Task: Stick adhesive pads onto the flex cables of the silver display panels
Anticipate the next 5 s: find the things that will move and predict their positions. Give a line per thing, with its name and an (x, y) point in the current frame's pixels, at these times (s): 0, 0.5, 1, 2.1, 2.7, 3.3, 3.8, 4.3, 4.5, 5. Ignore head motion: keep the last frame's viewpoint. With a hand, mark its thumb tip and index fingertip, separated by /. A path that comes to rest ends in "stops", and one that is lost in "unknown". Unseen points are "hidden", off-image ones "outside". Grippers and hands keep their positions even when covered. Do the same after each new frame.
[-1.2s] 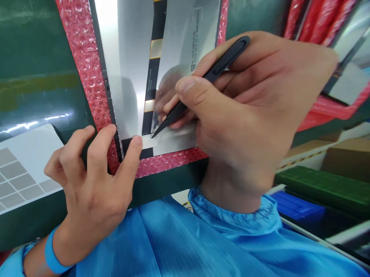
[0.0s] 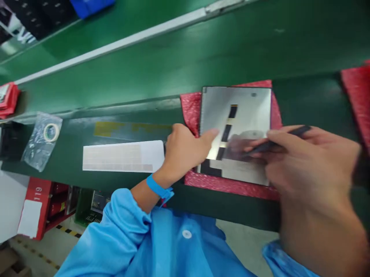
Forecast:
black tweezers: (276, 141) (305, 151) (344, 164) (318, 169) (173, 111) (175, 111) (172, 110) (189, 107) (251, 124) (276, 145)
silver display panel on pink bubble wrap: (234, 136) (88, 151) hidden (82, 145) stops
silver display panel on pink bubble wrap: outside outside outside (250, 137) (232, 134) stops
small yellow tape piece: hidden hidden hidden hidden hidden (158, 127) (158, 127) (167, 127) (210, 147) (223, 165)
left hand: (226, 134)/(203, 137) (80, 150)/(82, 142) (269, 88)/(241, 104) (187, 157)/(174, 169) (154, 138)/(153, 125) (156, 139)/(156, 124) (157, 139)/(156, 124) (156, 136)/(154, 122) (161, 141)/(166, 128) (207, 167)/(220, 155)

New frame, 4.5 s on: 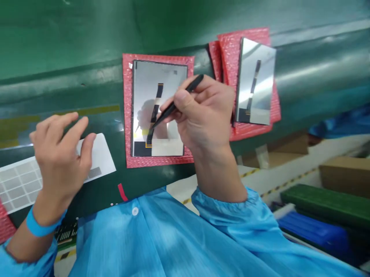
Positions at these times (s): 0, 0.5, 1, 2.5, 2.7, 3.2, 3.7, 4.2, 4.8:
black tweezers: (176, 102) (191, 119) (194, 117) (189, 131) (129, 153) (113, 156) (159, 138) (185, 122) (184, 115)
grey adhesive pad: (94, 172) (94, 172) (94, 172) (94, 172) (94, 172) (106, 176) (129, 162) (158, 146) (160, 142)
small yellow tape piece: (146, 132) (157, 144) (157, 146) (157, 146) hidden hidden hidden hidden hidden
left hand: (98, 140)/(98, 122) (149, 152)/(155, 137) (152, 153)/(159, 138) (119, 173)/(110, 152) (107, 181)/(97, 154) (110, 181)/(100, 153) (108, 181)/(99, 151) (147, 152)/(151, 140) (144, 155)/(151, 142)
right hand: (168, 88)/(174, 99) (184, 110)/(188, 116) (186, 108)/(193, 116) (177, 124)/(185, 129) (119, 151)/(131, 152) (98, 161)/(115, 153) (156, 128)/(161, 130) (178, 112)/(183, 118) (171, 107)/(176, 114)

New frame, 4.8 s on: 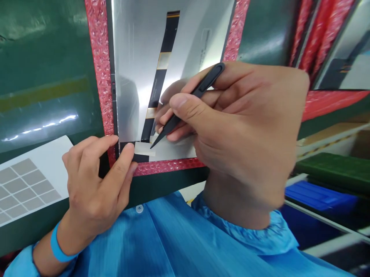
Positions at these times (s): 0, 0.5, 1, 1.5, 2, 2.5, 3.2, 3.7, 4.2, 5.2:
black tweezers: (187, 105) (184, 103) (187, 102) (191, 102) (195, 103) (215, 105) (201, 108) (167, 128) (120, 155) (67, 49)
silver display panel on pink bubble wrap: (168, 65) (168, 65) (168, 65) (168, 65) (168, 65) (168, 65) (159, 75) hidden outside outside
left hand: (124, 165)/(132, 149) (123, 164)/(133, 152) (124, 165)/(134, 152) (124, 165)/(134, 150) (125, 165)/(135, 150) (149, 179)/(149, 147) (123, 147)/(97, 113) unknown
right hand: (160, 90)/(173, 101) (154, 92)/(167, 98) (158, 89)/(175, 101) (165, 93)/(176, 102) (167, 93)/(178, 103) (194, 96)/(204, 107) (192, 93)/(204, 103) unknown

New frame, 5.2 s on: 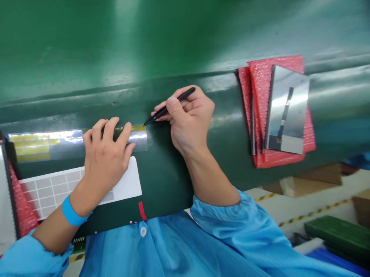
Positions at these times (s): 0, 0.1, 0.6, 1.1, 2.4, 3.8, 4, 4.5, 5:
black tweezers: (169, 106) (169, 106) (165, 105) (312, 120) (272, 132) (237, 136) stops
silver display panel on pink bubble wrap: (287, 110) (287, 110) (287, 110) (287, 110) (182, 114) (202, 118) stops
small yellow tape piece: (139, 128) (139, 128) (139, 128) (255, 124) (231, 143) (202, 151) (201, 152) (190, 157) (184, 155)
left hand: (130, 143)/(129, 127) (130, 142)/(129, 126) (130, 142)/(129, 124) (191, 115)/(178, 115) (154, 105)/(142, 108) (179, 173)/(190, 140) (180, 174)/(191, 141) (175, 172)/(190, 154) (173, 176)/(195, 158)
right hand: (168, 95)/(172, 101) (167, 96)/(171, 101) (158, 94)/(164, 99) (364, 102)/(310, 117) (292, 116)/(269, 125) (225, 130)/(231, 134) (221, 131)/(224, 134) (221, 132)/(227, 134) (231, 129)/(237, 137)

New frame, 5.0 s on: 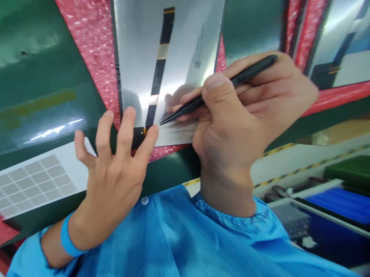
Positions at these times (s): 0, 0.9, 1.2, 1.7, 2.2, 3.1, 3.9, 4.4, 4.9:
black tweezers: (218, 90) (36, 161) (30, 160) (22, 160) (17, 165) (182, 90) (175, 82) stops
grey adhesive pad: hidden (57, 170) (57, 170) (57, 170) (51, 174) (152, 135) stops
small yellow tape piece: (146, 132) hidden hidden (131, 156) (131, 156) hidden hidden hidden hidden
left hand: (137, 160)/(159, 134) (69, 185)/(48, 167) (68, 185)/(48, 166) (69, 184)/(49, 165) (69, 182)/(47, 164) (134, 151)/(135, 135) (134, 153)/(141, 134) stops
right hand: (207, 76)/(215, 90) (10, 162)/(42, 154) (5, 161)/(39, 153) outside/(36, 148) outside/(32, 151) (158, 76)/(173, 86) (144, 77)/(168, 89) (145, 76)/(169, 87) (145, 72)/(171, 85)

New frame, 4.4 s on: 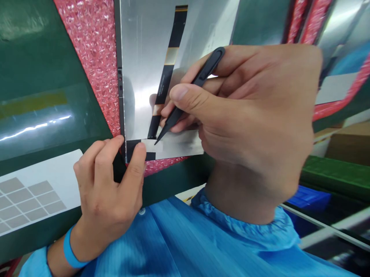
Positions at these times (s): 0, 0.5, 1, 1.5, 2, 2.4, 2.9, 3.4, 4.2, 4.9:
black tweezers: (190, 95) (192, 95) (198, 92) (203, 93) (209, 91) (204, 93) (223, 84) (216, 85) (201, 92) (260, 149)
silver display panel on pink bubble wrap: (173, 62) (173, 62) (173, 62) (173, 62) (173, 62) (173, 62) (173, 62) (173, 62) (146, 92) outside
grey adhesive pad: (151, 145) (151, 145) (150, 145) (149, 145) (148, 144) (145, 144) (141, 143) (135, 141) hidden hidden
left hand: (131, 164)/(141, 147) (131, 164)/(142, 146) (131, 164)/(142, 146) (129, 163)/(141, 146) (127, 164)/(140, 146) (127, 163)/(141, 146) (127, 162)/(140, 146) (139, 172)/(139, 144) (133, 132)/(95, 109) unknown
right hand: (153, 84)/(177, 98) (155, 80)/(181, 97) (161, 75)/(185, 95) (169, 74)/(188, 92) (173, 75)/(194, 96) (176, 84)/(193, 91) (187, 73)/(213, 88) (193, 71)/(215, 80) (195, 74)/(209, 81) (228, 118)/(243, 131)

